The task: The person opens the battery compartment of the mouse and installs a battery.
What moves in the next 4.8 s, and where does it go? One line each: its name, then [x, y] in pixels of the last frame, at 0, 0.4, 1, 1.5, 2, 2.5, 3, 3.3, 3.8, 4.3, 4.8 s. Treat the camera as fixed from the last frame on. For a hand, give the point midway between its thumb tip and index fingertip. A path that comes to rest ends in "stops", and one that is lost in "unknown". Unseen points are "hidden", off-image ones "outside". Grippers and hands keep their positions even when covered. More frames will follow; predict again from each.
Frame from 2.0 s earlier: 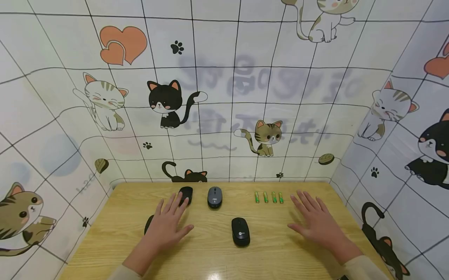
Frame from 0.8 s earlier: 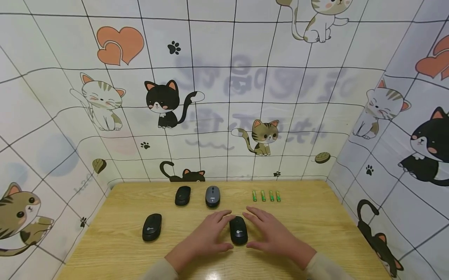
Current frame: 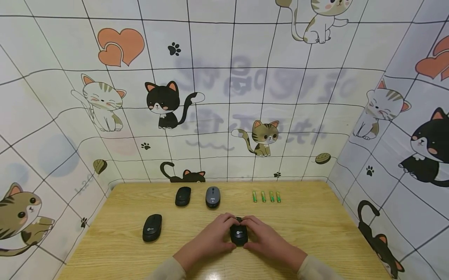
left hand: [241, 236] [242, 235] [241, 229] [242, 225] [242, 225] [242, 222] [240, 220] [240, 222] [241, 223] stops
right hand: [243, 237] [242, 235] [242, 229] [244, 225] [242, 226] [242, 220] stops

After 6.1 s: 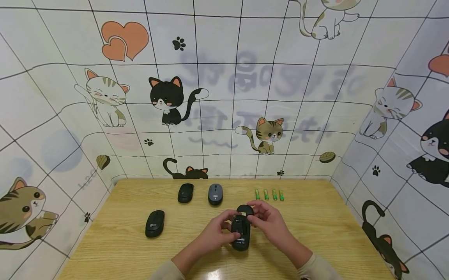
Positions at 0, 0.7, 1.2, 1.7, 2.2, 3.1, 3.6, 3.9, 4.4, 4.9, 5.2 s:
black battery cover: [247, 210] [266, 211] [280, 212] [286, 212] [288, 214] stops
right hand: [250, 211] [269, 212] [282, 212] [289, 213] [293, 215] [295, 214] [289, 197] [285, 193] [283, 195] [286, 195] [287, 191]

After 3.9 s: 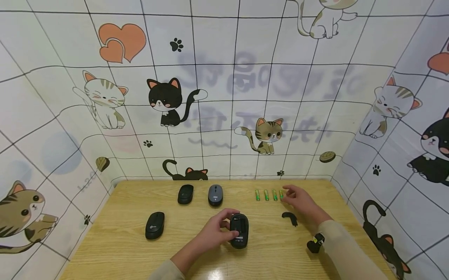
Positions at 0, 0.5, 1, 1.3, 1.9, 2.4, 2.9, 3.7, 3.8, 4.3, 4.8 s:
green battery: [281, 195] [282, 195] [285, 194] [284, 196] [272, 197] [256, 204] [245, 213] [243, 220] stops
right hand: [285, 194] [283, 195] [286, 195] [287, 192] [274, 193] [257, 200] [245, 208] [241, 214] [241, 214] [243, 216] [243, 219]

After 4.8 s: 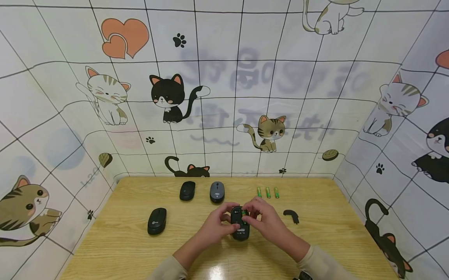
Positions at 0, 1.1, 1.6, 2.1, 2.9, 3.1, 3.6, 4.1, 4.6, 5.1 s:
black wireless mouse: [240, 223] [239, 220] [239, 221] [240, 221] [241, 222] [242, 223] [239, 220] [241, 220] [247, 221] [260, 218]
green battery: [243, 214] [242, 212] [243, 214] [244, 214] [246, 216] [245, 217] [243, 214] [245, 214] [250, 215] [263, 212]
left hand: [243, 216] [241, 213] [242, 215] [243, 215] [245, 216] [244, 216] [241, 213] [242, 216] [247, 220] [260, 217]
right hand: [245, 216] [244, 217] [245, 216] [245, 216] [246, 212] [245, 212] [243, 219] [244, 219] [252, 220] [265, 219]

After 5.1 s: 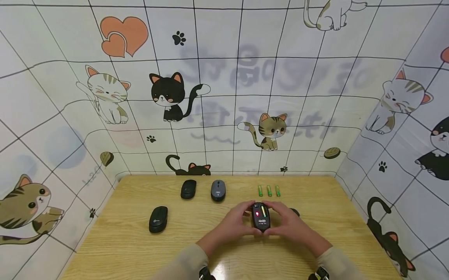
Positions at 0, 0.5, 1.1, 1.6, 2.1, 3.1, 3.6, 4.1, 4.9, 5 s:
black wireless mouse: [261, 217] [273, 216] [277, 216] stops
green battery: [264, 211] [275, 211] [279, 211] [278, 211] [279, 211] hidden hidden [278, 211] stops
left hand: [261, 216] [275, 216] [279, 217] [277, 217] [277, 216] [254, 207] [231, 198] [220, 194] stops
right hand: [266, 217] [277, 216] [281, 216] [281, 217] [282, 216] [267, 207] [245, 200] [230, 191] [222, 188] [222, 190]

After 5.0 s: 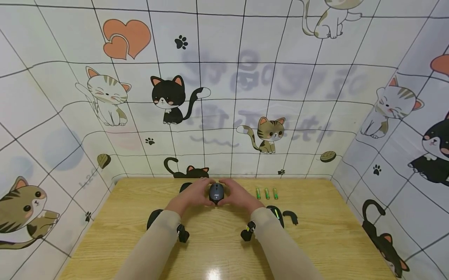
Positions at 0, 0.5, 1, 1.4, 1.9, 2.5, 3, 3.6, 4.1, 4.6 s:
gray wireless mouse: [216, 194] [217, 194] [217, 193] [218, 192] [221, 195] [227, 203] [229, 206] [234, 209] [235, 213] [234, 216]
left hand: [218, 194] [219, 196] [220, 195] [220, 194] [223, 197] [229, 204] [232, 206] [235, 209] [236, 214] [237, 220]
right hand: [221, 192] [220, 195] [220, 195] [220, 193] [223, 196] [231, 203] [232, 208] [237, 212] [239, 215] [238, 217]

